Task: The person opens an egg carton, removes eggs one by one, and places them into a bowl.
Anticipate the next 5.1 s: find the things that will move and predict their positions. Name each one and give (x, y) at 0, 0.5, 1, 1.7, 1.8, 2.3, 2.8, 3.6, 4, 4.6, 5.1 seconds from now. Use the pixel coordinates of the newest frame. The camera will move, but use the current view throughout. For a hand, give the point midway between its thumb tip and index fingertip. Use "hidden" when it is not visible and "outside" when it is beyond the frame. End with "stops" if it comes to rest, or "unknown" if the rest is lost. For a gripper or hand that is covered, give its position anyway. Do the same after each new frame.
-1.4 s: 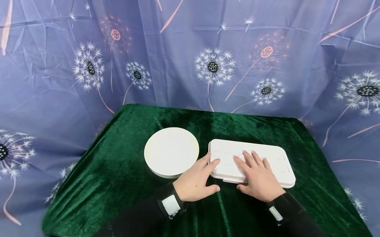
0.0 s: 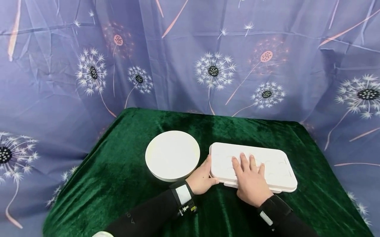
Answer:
pink egg carton with hinged lid: (253, 166) (253, 166) (253, 162) (250, 140) (250, 137) (249, 129) (244, 130) stops
left hand: (216, 166) (216, 166) (217, 164) (214, 165) (214, 165) (215, 165) (214, 165) (215, 165) (217, 165) (210, 151) (201, 144)
right hand: (239, 173) (237, 174) (251, 178) (254, 138) (255, 134) (252, 115) (241, 136) (239, 135) (230, 145) (217, 148) (215, 151)

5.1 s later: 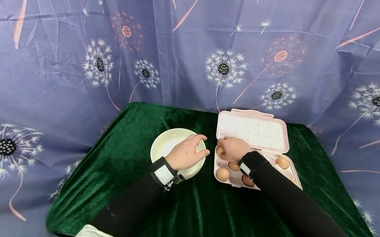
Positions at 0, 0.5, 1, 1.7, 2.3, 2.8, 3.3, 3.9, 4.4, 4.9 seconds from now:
brown egg: (220, 151) (220, 151) (221, 146) (212, 142) (206, 142) (202, 143) (196, 146) (193, 151) stops
left hand: (210, 144) (206, 142) (209, 139) (210, 137) (210, 141) (207, 144) (198, 148) (194, 151) (195, 151) (199, 144)
right hand: (222, 152) (222, 152) (223, 147) (213, 144) (208, 144) (206, 146) (215, 148) (223, 148) (229, 148) (234, 145)

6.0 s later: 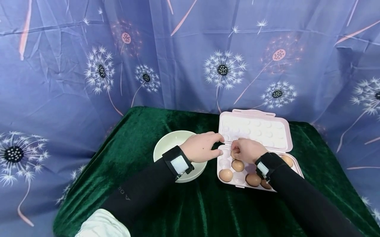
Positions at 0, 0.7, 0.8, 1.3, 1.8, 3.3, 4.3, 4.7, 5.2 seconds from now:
brown egg: (235, 154) (235, 154) (235, 154) (236, 150) (228, 145) (198, 144) (185, 145) stops
left hand: (225, 147) (224, 152) (224, 151) (224, 149) (229, 144) (202, 143) (186, 144) stops
right hand: (236, 154) (236, 155) (236, 155) (236, 148) (229, 142) (224, 141) (227, 145) stops

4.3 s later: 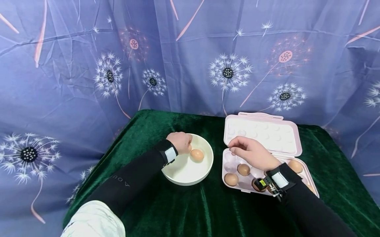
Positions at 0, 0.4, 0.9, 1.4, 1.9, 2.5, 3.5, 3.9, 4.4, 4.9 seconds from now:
brown egg: hidden hidden hidden hidden (266, 161) (266, 161) (263, 158) (258, 154) (239, 150) (227, 148)
left hand: (190, 147) (190, 149) (193, 148) (207, 147) (224, 153) (229, 158) (227, 156) (227, 154) (228, 151) (232, 150)
right hand: (232, 148) (231, 149) (232, 150) (235, 151) (260, 149) (266, 155) (264, 160) (258, 152) (241, 148) (230, 146)

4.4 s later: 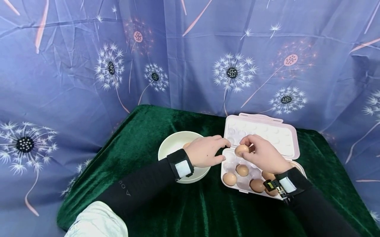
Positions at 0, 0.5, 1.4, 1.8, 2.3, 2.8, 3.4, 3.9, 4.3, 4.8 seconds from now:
brown egg: (242, 151) (232, 148) (224, 150) (205, 140) hidden hidden hidden hidden (188, 158) (188, 158)
left hand: (230, 151) (235, 150) (225, 150) (205, 141) (188, 136) (186, 143) (188, 145) (196, 146) (223, 152) (240, 162)
right hand: (243, 149) (233, 146) (230, 149) (233, 150) (235, 151) (235, 152) (236, 153) (248, 153) (265, 153) (280, 157)

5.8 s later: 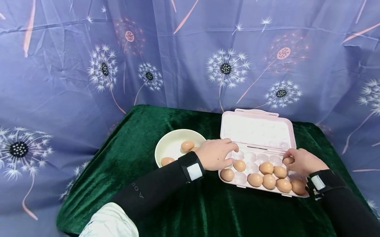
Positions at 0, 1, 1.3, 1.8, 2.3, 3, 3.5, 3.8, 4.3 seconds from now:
brown egg: (289, 161) (267, 152) (251, 149) (237, 147) (231, 147) (218, 146) (193, 141) (182, 141) hidden
left hand: (238, 156) (235, 153) (237, 151) (240, 148) (237, 146) (223, 146) (197, 141) (184, 140) (181, 142)
right hand: (289, 163) (266, 150) (251, 149) (241, 144) (235, 144) (227, 144) (233, 146) (235, 147) (237, 149)

